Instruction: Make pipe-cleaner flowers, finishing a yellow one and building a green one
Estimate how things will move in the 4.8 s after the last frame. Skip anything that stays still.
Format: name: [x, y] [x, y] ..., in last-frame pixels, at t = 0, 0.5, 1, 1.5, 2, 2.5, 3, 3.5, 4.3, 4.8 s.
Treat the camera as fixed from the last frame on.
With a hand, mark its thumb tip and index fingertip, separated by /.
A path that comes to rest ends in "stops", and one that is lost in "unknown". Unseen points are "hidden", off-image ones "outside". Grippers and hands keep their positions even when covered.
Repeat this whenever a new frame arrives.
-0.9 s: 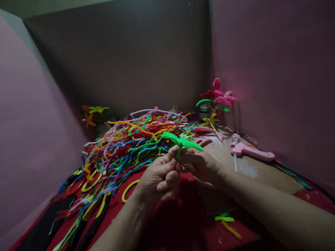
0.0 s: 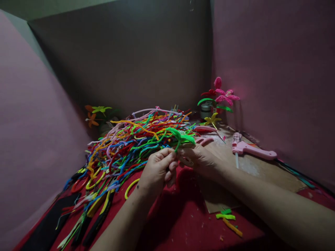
green pipe-cleaner flower: [181, 138] [191, 128] [190, 128] [185, 139] [186, 138] [181, 137] [183, 138] [183, 136] [184, 141] [182, 148]
small roll of tape: [186, 161] [193, 150] [192, 150] [190, 156] [187, 162] [185, 159] hidden hidden hidden hidden
left hand: [177, 153]/[177, 160] [175, 151]/[178, 162] [174, 152]/[170, 143] [177, 154]/[178, 161] [178, 155]/[179, 162] [177, 154]/[176, 160] [177, 159]/[179, 164] [159, 144]/[165, 149] [194, 165]/[192, 178] [174, 139]/[169, 147]
right hand: [180, 152]/[181, 155] [188, 136]/[189, 139] [187, 138]/[188, 139] [180, 152]/[178, 151] [182, 149]/[178, 151] [179, 152]/[180, 156] [179, 151]/[179, 150] [183, 147]/[180, 146] [186, 151]/[179, 151] [186, 153]/[180, 150]

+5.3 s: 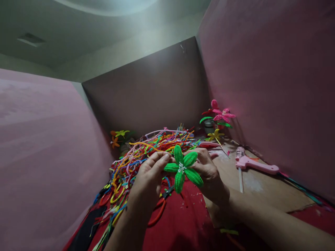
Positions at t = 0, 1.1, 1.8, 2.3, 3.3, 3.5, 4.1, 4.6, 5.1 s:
green pipe-cleaner flower: [181, 168] [183, 164] [186, 161] [181, 160] [192, 148] [189, 151] [187, 155] [185, 154] [189, 153]
left hand: [172, 159]/[172, 159] [186, 173]/[183, 152] [191, 173]/[190, 156] [182, 169]/[177, 152] [188, 165]/[188, 164] [184, 166]/[188, 169] [182, 170]/[187, 171] [184, 165]/[184, 171] [185, 168]/[187, 173]
right hand: [185, 171]/[179, 169] [186, 169]/[181, 168] [186, 171]/[182, 170] [185, 169]/[181, 167] [189, 157]/[188, 155] [186, 159]/[185, 159] [182, 164]/[180, 162] [185, 164]/[184, 164] [186, 164]/[183, 162]

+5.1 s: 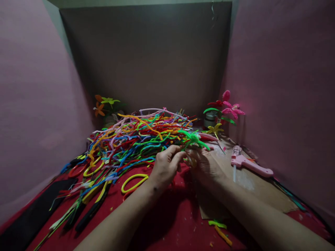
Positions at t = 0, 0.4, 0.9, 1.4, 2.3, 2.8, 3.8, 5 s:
small roll of tape: [192, 160] [191, 162] [191, 163] [194, 166] [194, 167] [196, 167] [194, 167] hidden

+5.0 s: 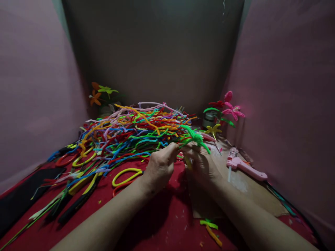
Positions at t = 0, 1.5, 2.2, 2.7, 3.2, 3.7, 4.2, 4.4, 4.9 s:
green pipe-cleaner flower: [194, 137] [194, 135] [193, 136] [192, 133] [191, 135] [191, 133] [181, 143] [178, 143] [176, 143]
small roll of tape: hidden [189, 159] [186, 161] [187, 159] hidden hidden hidden hidden [178, 174]

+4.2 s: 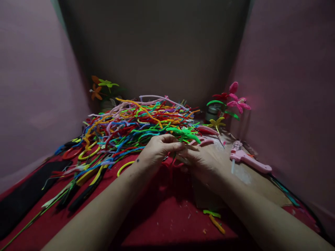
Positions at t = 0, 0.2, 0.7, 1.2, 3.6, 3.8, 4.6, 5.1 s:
green pipe-cleaner flower: [184, 135] [181, 136] [180, 135] [176, 135] [175, 132] [176, 133] [173, 132] [178, 132]
left hand: [185, 145]/[181, 148] [184, 146]/[180, 151] [182, 144]/[178, 153] [184, 141]/[182, 150] [183, 143]/[180, 148] [182, 142]/[182, 147] stops
right hand: [178, 151]/[176, 151] [175, 155]/[173, 154] [180, 155]/[174, 157] [178, 154]/[178, 160] [176, 154]/[175, 164] unknown

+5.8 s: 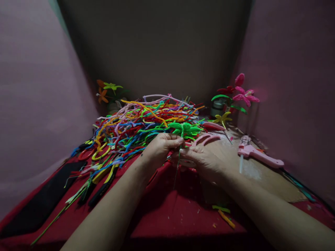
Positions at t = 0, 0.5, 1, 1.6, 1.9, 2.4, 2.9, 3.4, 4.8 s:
green pipe-cleaner flower: [184, 130] [185, 130] [186, 130] [211, 116] [258, 101] [257, 102] [228, 117] [224, 122] [219, 125]
small roll of tape: [187, 162] [187, 162] [187, 164] [217, 142] [233, 130] [235, 132] hidden hidden hidden
pink pipe-cleaner leaf: [211, 139] [211, 139] [211, 139] [211, 139] [204, 140] [209, 123] [194, 122] [199, 125] [197, 125]
left hand: [186, 142]/[184, 148] [184, 139]/[185, 147] [185, 141]/[187, 147] [184, 131]/[186, 130] [199, 141]/[199, 143] [212, 132]/[204, 137] [201, 137]/[203, 140] [203, 141]/[197, 142] [199, 148]/[202, 141]
right hand: [182, 151]/[178, 161] [186, 142]/[175, 159] [179, 157]/[175, 158] [194, 145]/[189, 145] [233, 119]/[226, 120] [236, 121]/[230, 122] [208, 137]/[203, 142] [203, 142]/[202, 148] [205, 144]/[200, 148]

